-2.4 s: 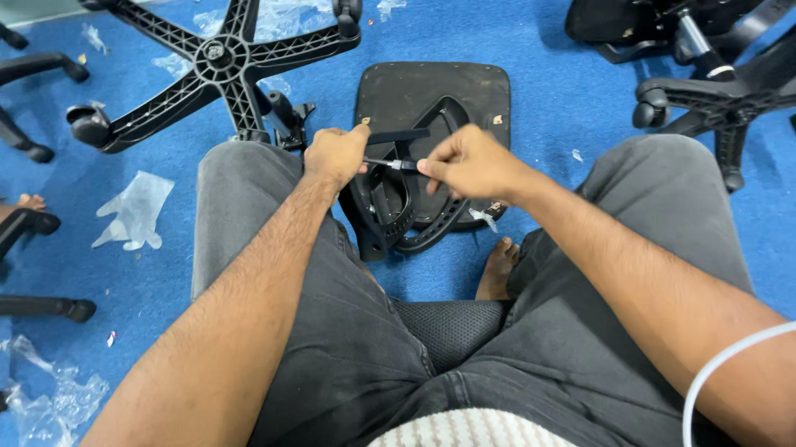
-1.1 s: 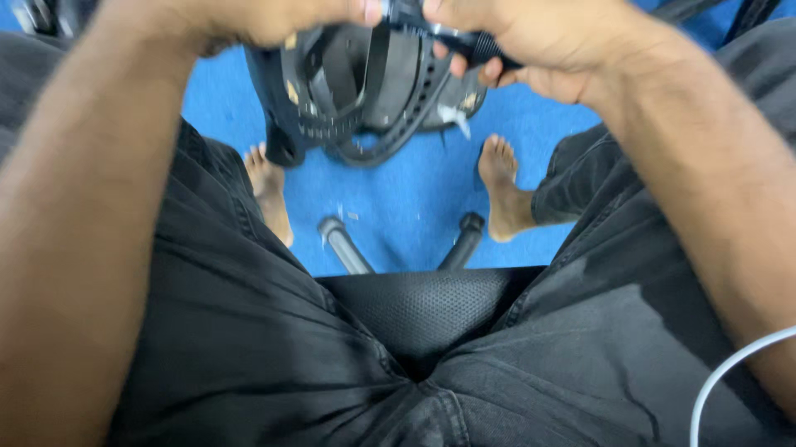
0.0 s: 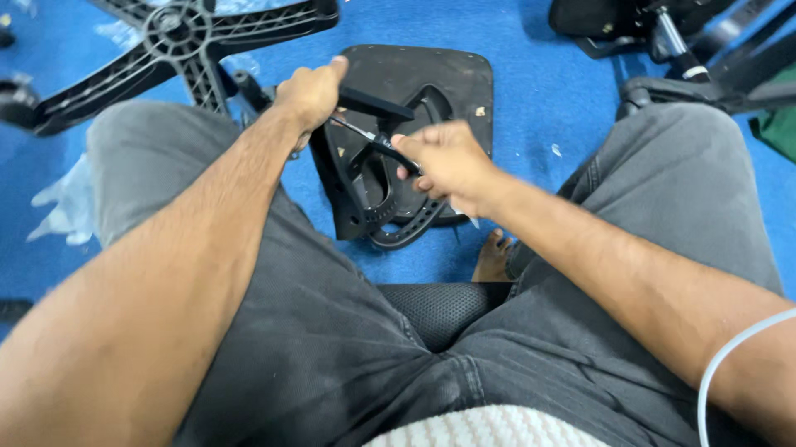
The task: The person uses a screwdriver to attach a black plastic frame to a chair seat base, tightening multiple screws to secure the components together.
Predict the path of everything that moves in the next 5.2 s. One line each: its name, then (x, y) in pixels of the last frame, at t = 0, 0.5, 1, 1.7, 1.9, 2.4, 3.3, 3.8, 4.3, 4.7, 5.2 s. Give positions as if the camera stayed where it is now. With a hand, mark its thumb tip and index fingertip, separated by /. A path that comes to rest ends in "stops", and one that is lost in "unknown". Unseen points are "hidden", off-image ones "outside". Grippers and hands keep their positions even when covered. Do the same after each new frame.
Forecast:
black-handled screwdriver: (388, 149) (436, 157) (477, 140) (536, 125) (577, 109) (518, 127) (427, 155) (429, 155) (431, 146) stops
black plastic armrest frame: (358, 168) (366, 193) (425, 75) (458, 57) (449, 58) (426, 70) (405, 130) (417, 143) (418, 119) stops
left hand: (353, 62)/(342, 96) (379, 167)/(365, 168) (381, 99)/(367, 98) (392, 32)/(384, 81) outside outside (391, 88)/(390, 98) (400, 100)/(400, 110) (396, 76)/(396, 88) (399, 77)/(399, 90) (406, 77)/(404, 89)
right hand: (400, 134)/(405, 143) (441, 157)/(451, 179) (474, 126)/(494, 151) (539, 73)/(544, 87) (570, 64)/(572, 81) (549, 101)/(558, 93) (441, 157)/(439, 157) (437, 157)/(439, 172) (440, 147)/(438, 167) (441, 146)/(439, 164) (437, 159)/(448, 148)

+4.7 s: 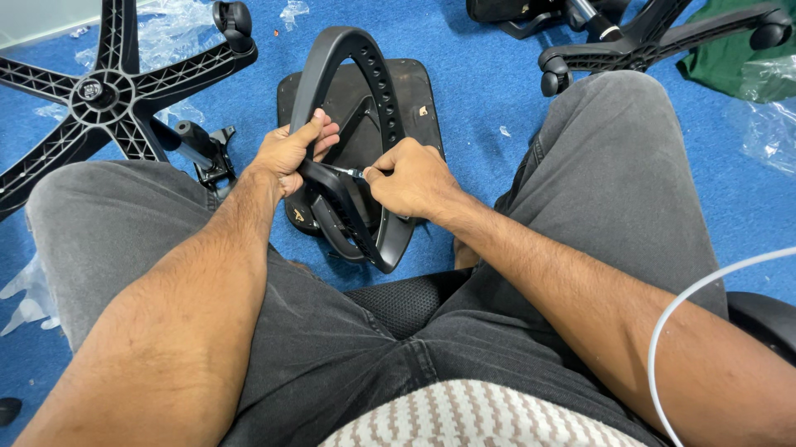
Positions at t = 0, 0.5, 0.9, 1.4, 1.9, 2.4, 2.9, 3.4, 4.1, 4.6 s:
black-handled screwdriver: (359, 174) (363, 175) (363, 160) (360, 167) (351, 151) (363, 142) (367, 159) (358, 163) (355, 158) (348, 135)
black plastic armrest frame: (352, 147) (348, 145) (347, 102) (340, 111) (334, 105) (334, 115) (337, 114) (332, 109) (328, 93) (316, 91)
left hand: (320, 112)/(326, 122) (325, 111)/(330, 121) (303, 75)/(310, 85) (305, 77)/(310, 88) (299, 71)/(305, 83) (302, 77)/(304, 88) (302, 77)/(304, 89) (300, 79)/(302, 91) (290, 68)/(294, 79) (274, 52)/(281, 66)
right hand: (368, 172)/(372, 187) (365, 185)/(375, 172) (368, 163)/(373, 170) (363, 175)/(366, 179) (364, 175)/(368, 157) (378, 145)/(383, 126) (372, 156)/(382, 169) (367, 165)/(365, 166) (370, 167)/(371, 165) (375, 156)/(380, 144)

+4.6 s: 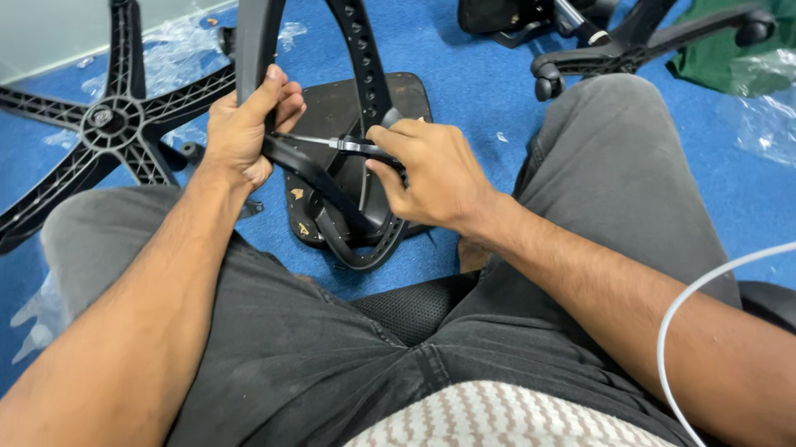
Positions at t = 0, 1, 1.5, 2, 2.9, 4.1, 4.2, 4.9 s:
black-handled screwdriver: (351, 147) (363, 161) (392, 162) (403, 192) (398, 183) (355, 137) (347, 133) (316, 168)
black plastic armrest frame: (317, 106) (333, 106) (340, 130) (337, 179) (331, 141) (319, 163) (314, 168) (308, 195)
left hand: (275, 71)/(282, 83) (297, 84)/(299, 96) (303, 99)/(305, 106) (331, 148)/(328, 159) (314, 165)/(289, 147) (276, 138)/(253, 124) (273, 149)/(257, 150) (268, 186)/(253, 181)
right hand: (378, 166)/(381, 153) (378, 153)/(374, 175) (402, 168)/(400, 147) (410, 189)/(412, 181) (408, 175)/(410, 173) (367, 135)/(369, 131) (356, 136)/(366, 127) (322, 176)/(327, 157)

